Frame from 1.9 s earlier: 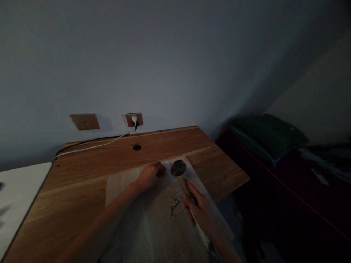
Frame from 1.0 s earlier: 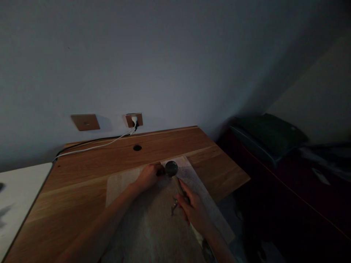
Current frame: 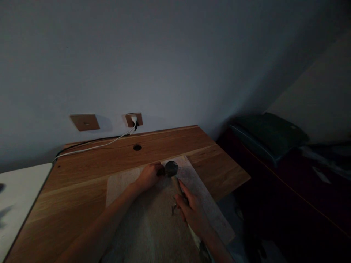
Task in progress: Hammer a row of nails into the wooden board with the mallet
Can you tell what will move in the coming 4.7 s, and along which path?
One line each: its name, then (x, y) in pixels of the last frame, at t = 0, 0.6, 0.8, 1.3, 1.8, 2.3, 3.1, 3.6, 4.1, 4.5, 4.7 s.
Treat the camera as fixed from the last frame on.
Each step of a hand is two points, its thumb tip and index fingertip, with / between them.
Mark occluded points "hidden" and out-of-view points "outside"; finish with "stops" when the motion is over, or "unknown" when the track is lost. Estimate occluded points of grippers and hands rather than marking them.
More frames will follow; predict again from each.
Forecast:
black-headed mallet with pale handle: (182, 192) (199, 198) (197, 200) (197, 200) (197, 200) (197, 200) (197, 200) (180, 194) (176, 192) (181, 190) (176, 191)
left hand: (162, 175)/(164, 174) (163, 174)/(166, 173) (169, 181)/(174, 177) (171, 193)/(174, 196) (156, 172)/(160, 175) (156, 175)/(158, 175) (156, 176)/(160, 174) (155, 177)/(160, 171) (157, 178)/(158, 173) (159, 176)/(157, 176) (159, 179)/(160, 171)
right hand: (176, 193)/(176, 180) (195, 200)/(193, 187) (192, 201)/(192, 188) (193, 200)/(191, 187) (193, 199)/(192, 188) (193, 200)/(192, 187) (193, 200)/(192, 187) (176, 197)/(175, 182) (172, 193)/(170, 179) (176, 190)/(176, 176) (171, 193)/(170, 178)

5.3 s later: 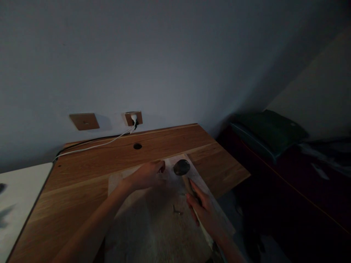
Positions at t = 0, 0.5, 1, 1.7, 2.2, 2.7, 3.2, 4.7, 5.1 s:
black-headed mallet with pale handle: (190, 192) (196, 197) (196, 198) (197, 198) (196, 197) (196, 197) (196, 197) (172, 191) (172, 192)
left hand: (163, 183)/(163, 175) (170, 209)/(172, 210) (145, 179)/(150, 178) (152, 174)/(152, 176) (152, 173)/(152, 177) (152, 175)/(153, 174) stops
right hand: (186, 193)/(185, 179) (194, 198)/(192, 185) (193, 198)/(192, 185) (193, 197)/(193, 183) (193, 196)/(191, 183) (193, 196)/(191, 183) (192, 197)/(191, 183) (166, 193)/(166, 177) (167, 193)/(165, 177)

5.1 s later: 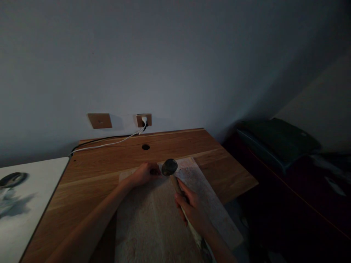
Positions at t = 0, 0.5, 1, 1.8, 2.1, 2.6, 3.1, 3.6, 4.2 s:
black-headed mallet with pale handle: (179, 192) (182, 193) (209, 201) (207, 200) (208, 200) (207, 200) (207, 199) (181, 196) (167, 196)
left hand: (160, 177)/(158, 175) (160, 182)/(163, 164) (183, 214)/(188, 212) (145, 175)/(148, 179) (149, 176)/(152, 179) (150, 177)/(151, 180) (151, 178)/(154, 179) (150, 178)/(154, 177) (151, 187)/(157, 171)
right hand: (175, 192)/(173, 177) (179, 193)/(177, 178) (206, 200)/(204, 189) (205, 200)/(204, 188) (205, 199)/(205, 188) (205, 199)/(204, 188) (205, 199)/(204, 188) (177, 198)/(176, 182) (163, 199)/(161, 183)

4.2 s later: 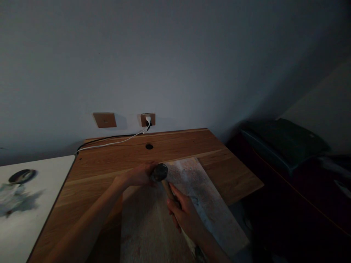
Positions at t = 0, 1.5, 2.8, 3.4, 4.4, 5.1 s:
black-headed mallet with pale handle: (171, 196) (212, 204) (213, 205) (201, 205) (165, 197) (213, 205)
small metal nail: hidden (166, 180) (151, 177) (152, 176) hidden (152, 178)
left hand: (155, 186)/(161, 171) (166, 182)/(170, 183) (147, 179)/(152, 178) (150, 180)/(152, 177) (148, 183)/(150, 166) (187, 203)/(190, 202)
right hand: (167, 199)/(165, 182) (212, 205)/(209, 194) (211, 205)/(207, 193) (199, 208)/(195, 191) (161, 197)/(159, 180) (210, 206)/(206, 193)

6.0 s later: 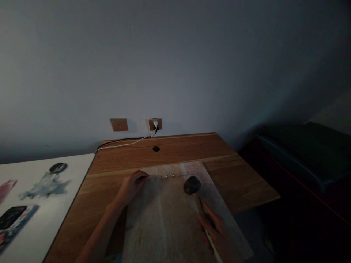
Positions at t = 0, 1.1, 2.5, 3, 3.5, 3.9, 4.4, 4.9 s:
black-headed mallet with pale handle: (201, 210) (192, 210) (163, 195) (195, 206) (197, 208) (198, 210) (193, 209) (193, 209)
left hand: (144, 178)/(148, 177) (148, 180)/(150, 182) (147, 184)/(148, 173) (149, 183)/(149, 173) (145, 180)/(146, 173) (125, 219)/(128, 208) (122, 242)/(124, 228) (149, 249)/(158, 229)
right hand: (198, 211)/(197, 199) (188, 212)/(188, 198) (157, 194)/(156, 180) (188, 203)/(186, 192) unknown

